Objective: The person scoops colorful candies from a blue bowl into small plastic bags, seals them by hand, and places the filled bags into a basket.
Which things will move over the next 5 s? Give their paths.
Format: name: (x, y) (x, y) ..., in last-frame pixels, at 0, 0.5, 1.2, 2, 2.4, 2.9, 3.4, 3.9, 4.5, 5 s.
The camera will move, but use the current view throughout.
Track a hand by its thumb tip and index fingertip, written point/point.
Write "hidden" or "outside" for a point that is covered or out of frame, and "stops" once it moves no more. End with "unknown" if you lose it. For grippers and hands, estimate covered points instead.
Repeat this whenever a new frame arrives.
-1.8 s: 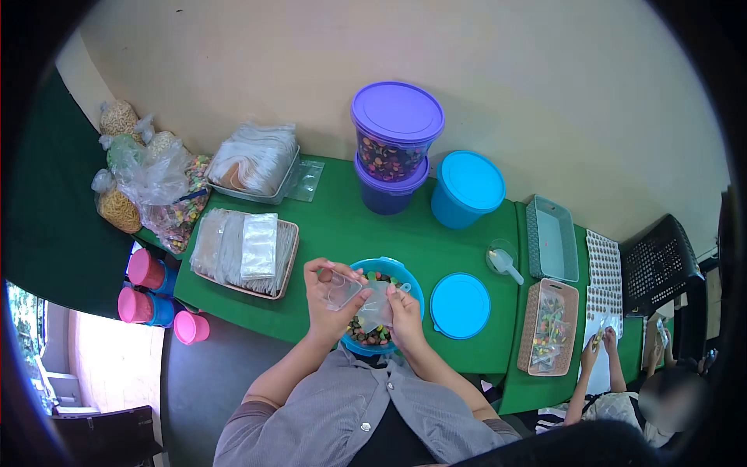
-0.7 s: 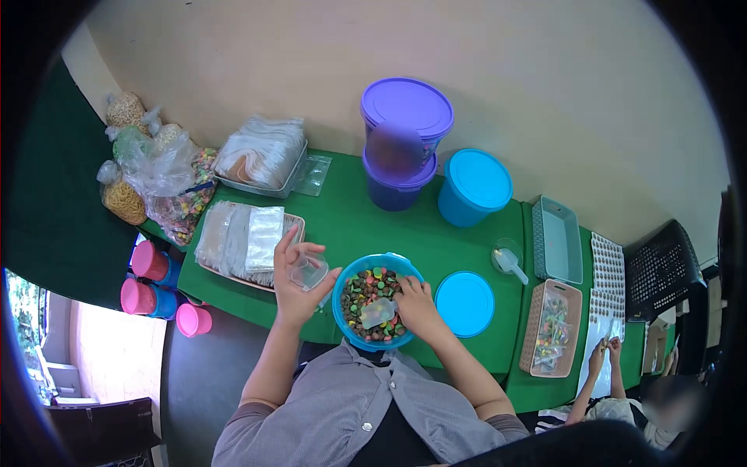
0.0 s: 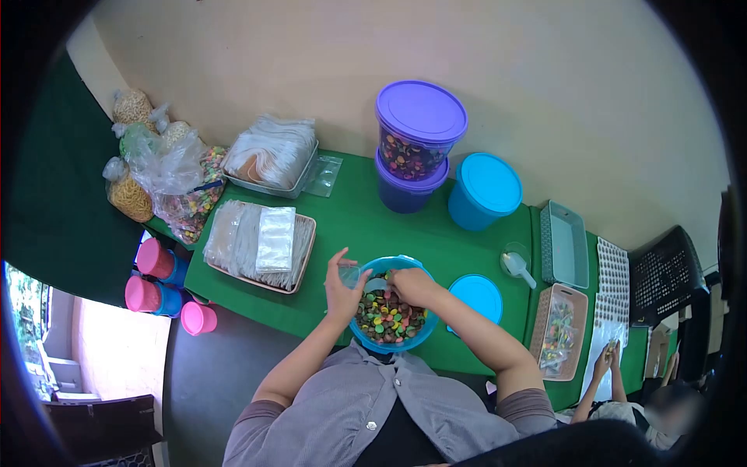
clear plastic scoop: (379, 285) (385, 285) (402, 293) (430, 292) (426, 296) (430, 283) (444, 280) (440, 278) (421, 309) hidden
small clear zip bag: (349, 277) (346, 274) (327, 274) (366, 294) (365, 296) (373, 298) (409, 290) (396, 288) (381, 277) (415, 308)
left hand: (368, 274)/(347, 251) (363, 269)/(332, 249) (348, 270)/(326, 248) (401, 313)/(409, 265) (401, 318)/(411, 265) (409, 315)/(407, 264) (429, 306)/(423, 261) (416, 303)/(401, 262) (363, 260)/(357, 237) (413, 295)/(411, 270)
right hand: (394, 292)/(395, 289) (389, 282)/(389, 286) (416, 279)/(410, 281) (457, 283)/(452, 282) (446, 285)/(444, 282) (449, 269)/(447, 267) (456, 279)/(461, 264) (467, 266)/(462, 267) (428, 304)/(431, 300) (426, 296)/(426, 290)

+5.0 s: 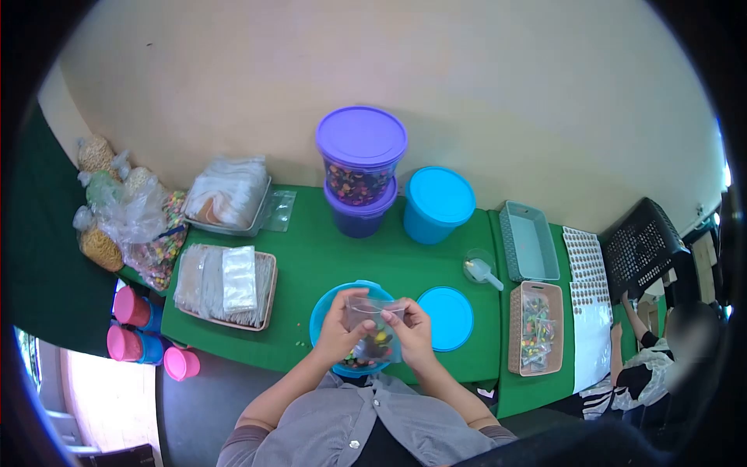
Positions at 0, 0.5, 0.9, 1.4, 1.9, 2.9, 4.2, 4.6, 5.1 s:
small clear zip bag: (372, 330) (371, 336) (363, 316) (371, 336) (378, 345) (539, 336) stops
small clear zip bag: (239, 279) (239, 279) (239, 279) (239, 279) (239, 279) (239, 279) (239, 282) (252, 310) (311, 313)
left hand: (367, 318)/(363, 294) (359, 320)/(365, 315) (334, 315)/(334, 295) (364, 340)/(366, 321) (363, 337)/(368, 312) (360, 312)/(358, 296) (232, 323)/(233, 311) (231, 301)/(213, 270) (307, 322)/(299, 313)
right hand: (382, 318)/(382, 311) (388, 323)/(380, 317) (374, 319)/(369, 303) (380, 324)/(380, 312) (410, 322)/(392, 321) (544, 353)/(542, 350) (249, 302)/(254, 307) (258, 311)/(258, 309) (316, 321)/(320, 311)

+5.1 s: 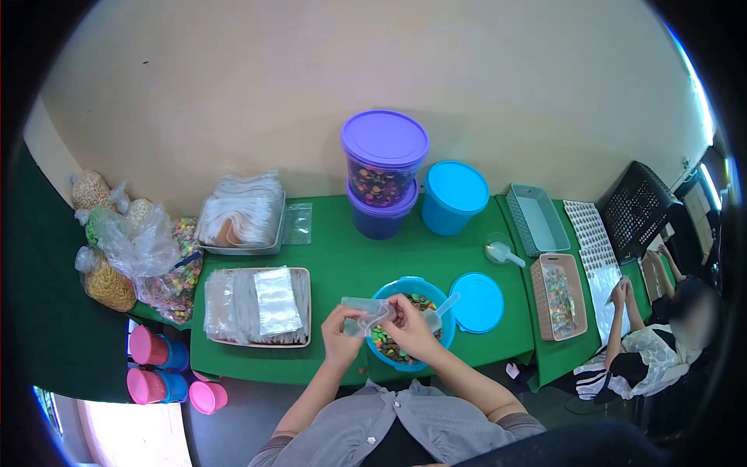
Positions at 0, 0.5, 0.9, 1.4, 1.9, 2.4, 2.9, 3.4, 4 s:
clear plastic scoop: (437, 314) (437, 314) (437, 314) (437, 314) (437, 314) (437, 314) (430, 320) (419, 319) (405, 328)
small clear zip bag: (365, 315) (383, 333) (382, 332) (380, 335) (373, 334) (385, 340) (326, 324) (364, 312) (360, 314)
left hand: (368, 324)/(361, 315) (391, 334)/(384, 331) (390, 334)/(383, 327) (412, 356)/(402, 318) (396, 335)/(378, 323) (385, 339)/(361, 319) (332, 315)/(307, 306) (376, 310)/(369, 300) (371, 311)/(363, 303)
right hand: (381, 319)/(382, 309) (409, 336)/(401, 321) (407, 336)/(399, 322) (403, 339)/(409, 343) (399, 350)/(398, 320) (392, 369)/(395, 319) (440, 323)/(433, 296) (436, 315)/(433, 309) (420, 338)/(419, 333)

